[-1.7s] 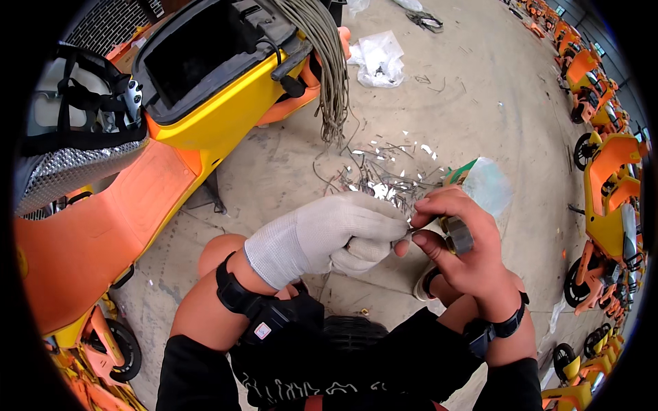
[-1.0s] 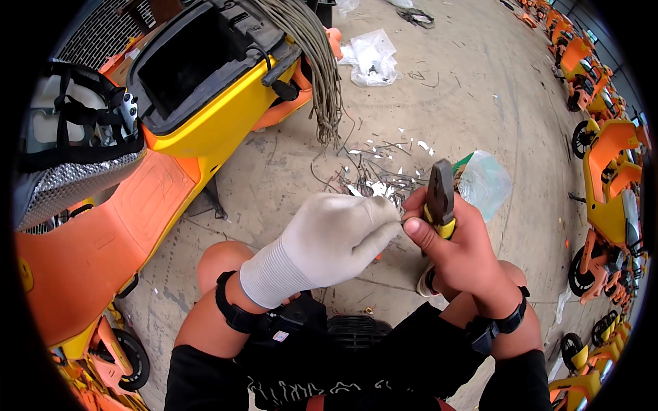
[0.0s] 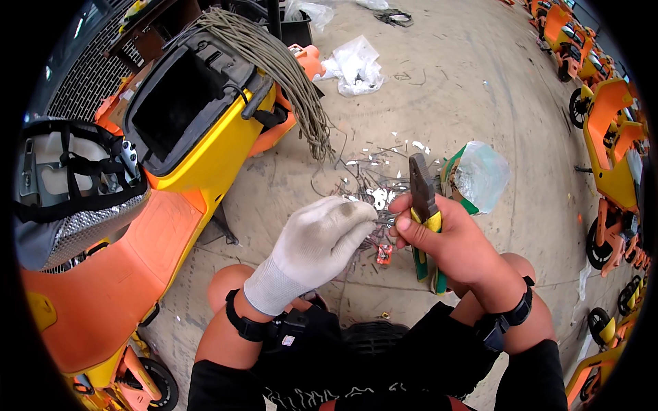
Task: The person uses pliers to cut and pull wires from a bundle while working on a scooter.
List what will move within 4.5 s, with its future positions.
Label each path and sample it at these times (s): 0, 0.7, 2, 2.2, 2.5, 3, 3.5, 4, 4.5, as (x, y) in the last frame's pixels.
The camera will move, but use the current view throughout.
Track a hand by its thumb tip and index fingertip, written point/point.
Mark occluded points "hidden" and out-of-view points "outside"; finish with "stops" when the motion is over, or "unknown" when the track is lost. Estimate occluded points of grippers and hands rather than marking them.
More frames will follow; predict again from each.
green and yellow pliers: (427, 221) (434, 213) (424, 343) (426, 341) (442, 317) (429, 290) (428, 263) (415, 253) (410, 255)
short bundle of thin wires: (383, 219) (373, 211) (382, 326) (385, 327) (379, 319) (347, 217) (375, 197) (394, 215) (400, 226)
left hand: (368, 228)/(369, 217) (355, 217)/(357, 214) (371, 332)/(381, 340) (373, 333)/(379, 342) (356, 328)/(366, 338) (338, 236)/(353, 233) (361, 209)/(372, 208) (383, 221)/(388, 233) (386, 233)/(383, 247)
right hand: (397, 222)/(393, 211) (403, 220)/(401, 194) (394, 361)/(398, 353) (400, 362)/(404, 354) (424, 327)/(423, 320) (406, 304)/(394, 288) (417, 280)/(399, 244) (402, 268)/(391, 238) (396, 265)/(391, 247)

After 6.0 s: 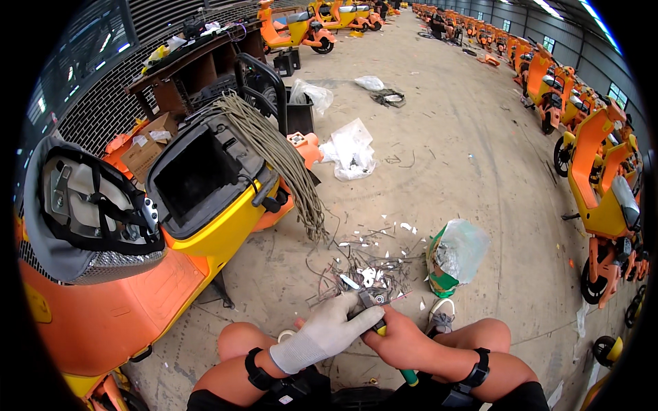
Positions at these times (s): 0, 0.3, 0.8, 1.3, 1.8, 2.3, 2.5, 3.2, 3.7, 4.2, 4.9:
green and yellow pliers: (382, 329) (371, 323) (360, 312) (372, 310) (379, 299) (377, 304) (379, 302) (380, 309) stops
short bundle of thin wires: (370, 305) (352, 296) (349, 283) (361, 284) (363, 275) (363, 275) (363, 277) (363, 280) (365, 283) (361, 285) (360, 285)
left hand: (378, 311)/(366, 313) (366, 300)/(364, 300) (349, 287)/(351, 287) (354, 289)/(362, 285) (356, 279)/(358, 277) (353, 287)/(353, 287) (350, 288)/(349, 284) (354, 284)/(354, 281) (354, 287)/(357, 298) stops
right hand: (360, 333)/(370, 318) (352, 337)/(356, 316) (350, 344)/(357, 306) (364, 337)/(372, 320) (371, 326)/(380, 316) (374, 328)/(377, 317) (370, 329)/(373, 318) (378, 340)/(357, 313) (382, 344)/(363, 312) stops

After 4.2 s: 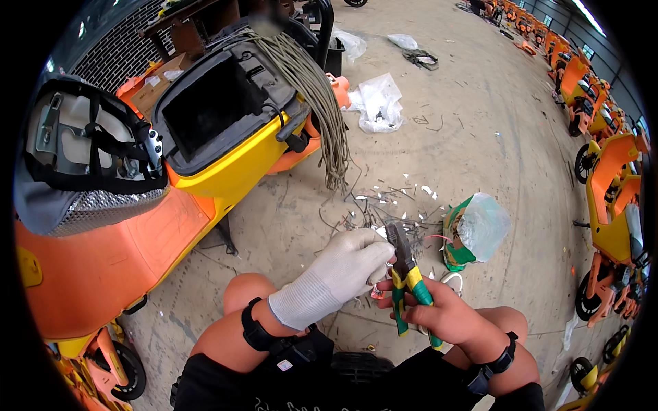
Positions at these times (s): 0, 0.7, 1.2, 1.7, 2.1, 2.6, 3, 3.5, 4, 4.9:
left hand: (391, 248)/(390, 262) (387, 247)/(389, 263) (389, 250)/(389, 264) (382, 254)/(385, 265) (381, 253)/(383, 265) (384, 252)/(385, 266) (385, 252)/(387, 263) (388, 253)/(391, 262) (388, 248)/(385, 250) (378, 243)/(381, 259)
right hand: (405, 317)/(385, 278) (408, 315)/(385, 280) (409, 314)/(390, 286) (407, 316)/(387, 292) (409, 318)/(387, 290) (409, 314)/(389, 285) (404, 313)/(390, 288) (406, 311)/(396, 292) (401, 306)/(389, 279) (400, 302)/(393, 264)

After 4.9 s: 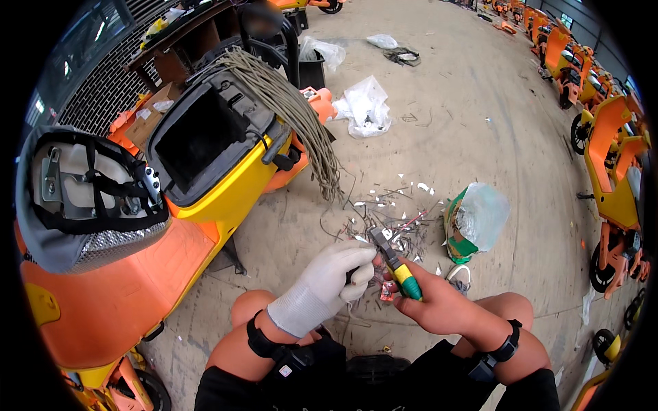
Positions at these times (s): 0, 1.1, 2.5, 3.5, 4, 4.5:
green and yellow pliers: (400, 272) (403, 277) (400, 276) (400, 275) (411, 267) (448, 235)
short bundle of thin wires: (382, 247) (379, 251) (381, 252) (380, 254) (387, 240) (383, 223)
left hand: (368, 250)/(372, 264) (369, 252)/(376, 266) (365, 254)/(375, 267) (368, 253)/(373, 265) (382, 252)/(382, 247) (381, 242)/(376, 231)
right hand: (400, 302)/(388, 267) (400, 306)/(390, 291) (400, 299)/(395, 255) (400, 301)/(396, 260) (407, 295)/(404, 261) (430, 264)/(425, 234)

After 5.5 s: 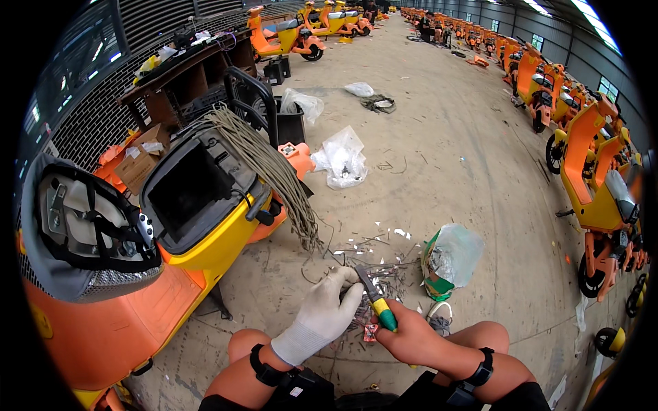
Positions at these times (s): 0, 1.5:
left hand: (358, 289)/(353, 281) (355, 286)/(354, 295)

